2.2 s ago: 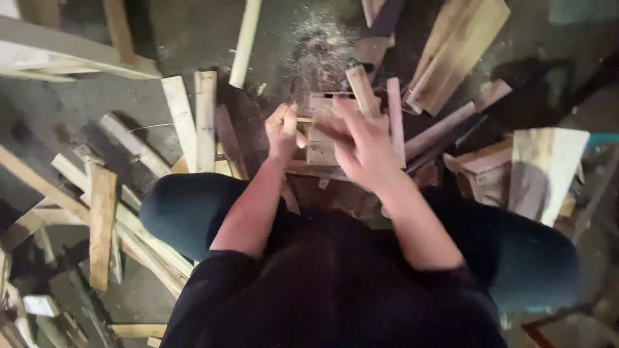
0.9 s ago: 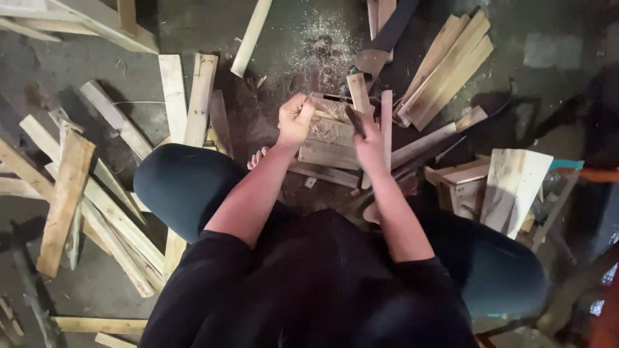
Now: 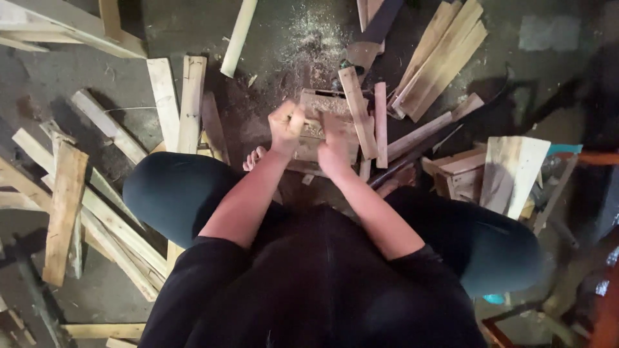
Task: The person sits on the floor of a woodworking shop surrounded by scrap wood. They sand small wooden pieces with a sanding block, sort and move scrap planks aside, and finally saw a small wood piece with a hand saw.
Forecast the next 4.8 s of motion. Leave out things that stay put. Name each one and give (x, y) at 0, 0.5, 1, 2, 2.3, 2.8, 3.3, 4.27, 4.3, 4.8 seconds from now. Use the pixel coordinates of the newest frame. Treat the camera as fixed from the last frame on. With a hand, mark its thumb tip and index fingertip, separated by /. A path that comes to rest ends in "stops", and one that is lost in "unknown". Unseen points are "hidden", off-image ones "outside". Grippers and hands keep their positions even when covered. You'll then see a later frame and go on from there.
dark reddish sandpaper piece: (326, 125) (357, 124) (347, 125) (352, 119) (341, 117) (336, 109) (363, 113) (340, 114) (338, 114) (374, 83)
short thin wooden slat: (314, 122) (325, 118) (330, 117) (332, 115) (329, 114) (316, 102) (343, 106) (342, 115) (342, 116) (344, 120)
left hand: (301, 104)/(303, 120) (297, 101)/(301, 116) (301, 100)/(303, 118) (301, 98)/(311, 112) (302, 99)/(308, 114) (307, 86)/(314, 104) (331, 105)/(323, 96) (323, 98)/(326, 112) (326, 97)/(328, 112) (320, 104)/(323, 112)
right hand: (324, 143)/(313, 110) (354, 135)/(354, 111) (347, 142)/(348, 117) (352, 136)/(352, 110) (340, 134)/(336, 112) (327, 137)/(337, 119) (353, 123)/(369, 107) (339, 129)/(337, 109) (337, 128)/(336, 107) (368, 106)/(385, 71)

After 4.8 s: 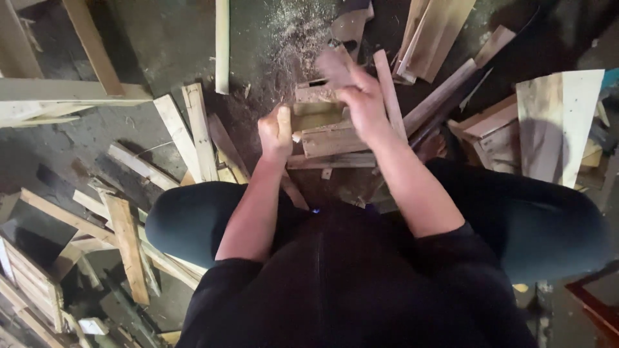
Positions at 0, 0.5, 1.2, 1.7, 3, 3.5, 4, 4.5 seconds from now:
dark reddish sandpaper piece: (335, 68) (342, 106) (353, 71) (346, 107) (329, 120) (339, 123) (342, 133) (345, 143)
short thin wooden slat: (316, 116) (320, 120) (322, 121) (322, 122) (308, 104) (297, 75) (358, 81) (414, 90)
left hand: (284, 109)/(293, 114) (291, 114)/(301, 123) (292, 113)/(300, 116) (290, 116)/(304, 114) (281, 95)/(293, 95) (287, 101)/(287, 81) (350, 130)/(360, 119) (340, 146)/(338, 132)
right hand: (336, 95)/(343, 50) (346, 117)/(335, 100) (358, 92)/(359, 46) (349, 116)/(341, 97) (329, 131)/(327, 114) (341, 132)/(340, 125) (351, 96)/(344, 99) (405, 102)/(415, 96)

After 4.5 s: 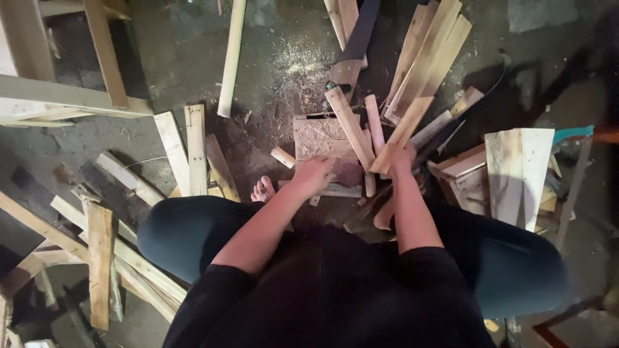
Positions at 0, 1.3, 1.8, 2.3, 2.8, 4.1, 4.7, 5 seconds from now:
hand saw: (360, 37) (352, 17) (363, 25) (395, 12) (406, 28) stops
long yellowish plank: (337, 21) (337, 21) (337, 21) (337, 21) (333, 24) (272, 32) (334, 84) (344, 104)
long pinkish plank: (350, 17) (350, 17) (350, 17) (350, 17) (349, 16) (254, 57) (326, 101) (337, 116)
left hand: (333, 177)/(332, 164) (230, 151)/(226, 115) (233, 141)/(230, 108) (232, 146)/(232, 111) (230, 143)/(229, 108) (243, 119)/(208, 92) (295, 152)/(292, 129) outside
right hand: (392, 143)/(401, 139) (344, 93)/(359, 93) (371, 77)/(372, 76) (375, 66)/(380, 49) (335, 79)/(360, 61) (285, 177)/(287, 163) (291, 145)/(300, 112) (302, 143)/(314, 126)

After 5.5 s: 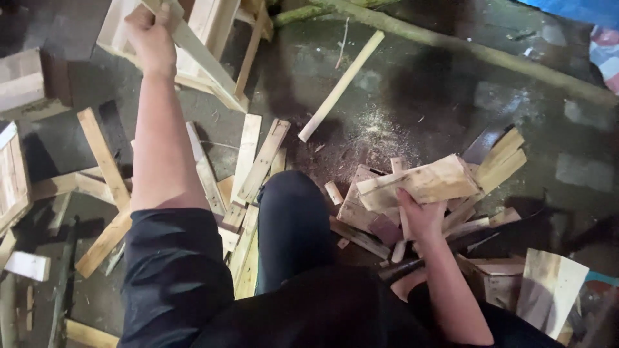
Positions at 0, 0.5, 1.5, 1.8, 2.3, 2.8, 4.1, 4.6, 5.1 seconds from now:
long yellowish plank: (418, 182) (368, 163) (225, 69) (221, 63) (197, 84) (217, 70) (209, 88) (218, 87) (217, 80)
long pinkish plank: (412, 189) (363, 170) (369, 151) (373, 159) (381, 167) (379, 170) (383, 170) stops
left hand: (164, 8)/(170, 10) (168, 25)/(119, 12) (223, 81)/(220, 71) (220, 74)/(215, 69) (199, 96)/(198, 96) (217, 84)/(213, 83) (216, 92)/(202, 84) (220, 91)/(212, 78) (217, 85)/(212, 73)
right hand: (400, 193)/(408, 190) (358, 171)/(369, 153) (356, 160)/(358, 150) (363, 166)/(371, 157) (369, 178)/(383, 162) (373, 180)/(381, 169) (370, 184)/(381, 172) (375, 181)/(387, 170) (376, 182)/(381, 177)

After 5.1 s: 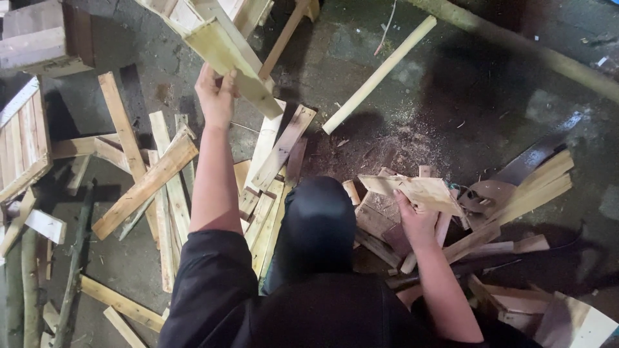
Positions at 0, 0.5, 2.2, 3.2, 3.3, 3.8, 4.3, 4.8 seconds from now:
long yellowish plank: (234, 68) (226, 87) (246, 38) (232, 78) (236, 106) (284, 108) (359, 92) (337, 88)
long pinkish plank: (411, 193) (410, 195) (412, 195) (457, 188) (451, 199) (411, 210) stops
left hand: (234, 74)/(229, 61) (225, 92)/(220, 93) (244, 53)/(241, 49) (237, 89)/(236, 92) (232, 109)/(231, 111) (281, 115)/(281, 115) (324, 126)/(317, 114) (291, 161)/(293, 160)
right hand: (397, 195)/(404, 188) (390, 200)/(406, 193) (398, 193)/(415, 197) (457, 187)/(478, 185) (465, 190)/(480, 190) (406, 193)/(438, 182) (334, 171)/(337, 155) (316, 134)/(322, 123)

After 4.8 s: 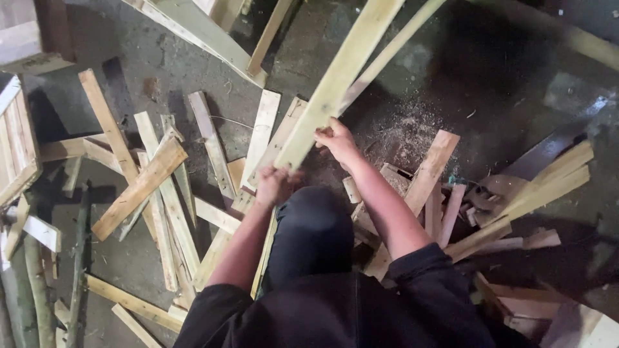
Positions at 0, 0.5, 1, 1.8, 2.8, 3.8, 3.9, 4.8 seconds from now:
long yellowish plank: (339, 82) (280, 66) (318, 78) (405, 106) (416, 151) (411, 162) stops
left hand: (289, 166)/(292, 164) (258, 127)/(257, 125) (348, 219)/(350, 216) (331, 166)/(329, 151) (376, 213)/(373, 210) (370, 222)/(368, 214) stops
right hand: (316, 134)/(323, 120) (369, 173)/(371, 165) (405, 198)/(412, 195) (404, 225)/(410, 225) (412, 213)/(421, 212) stops

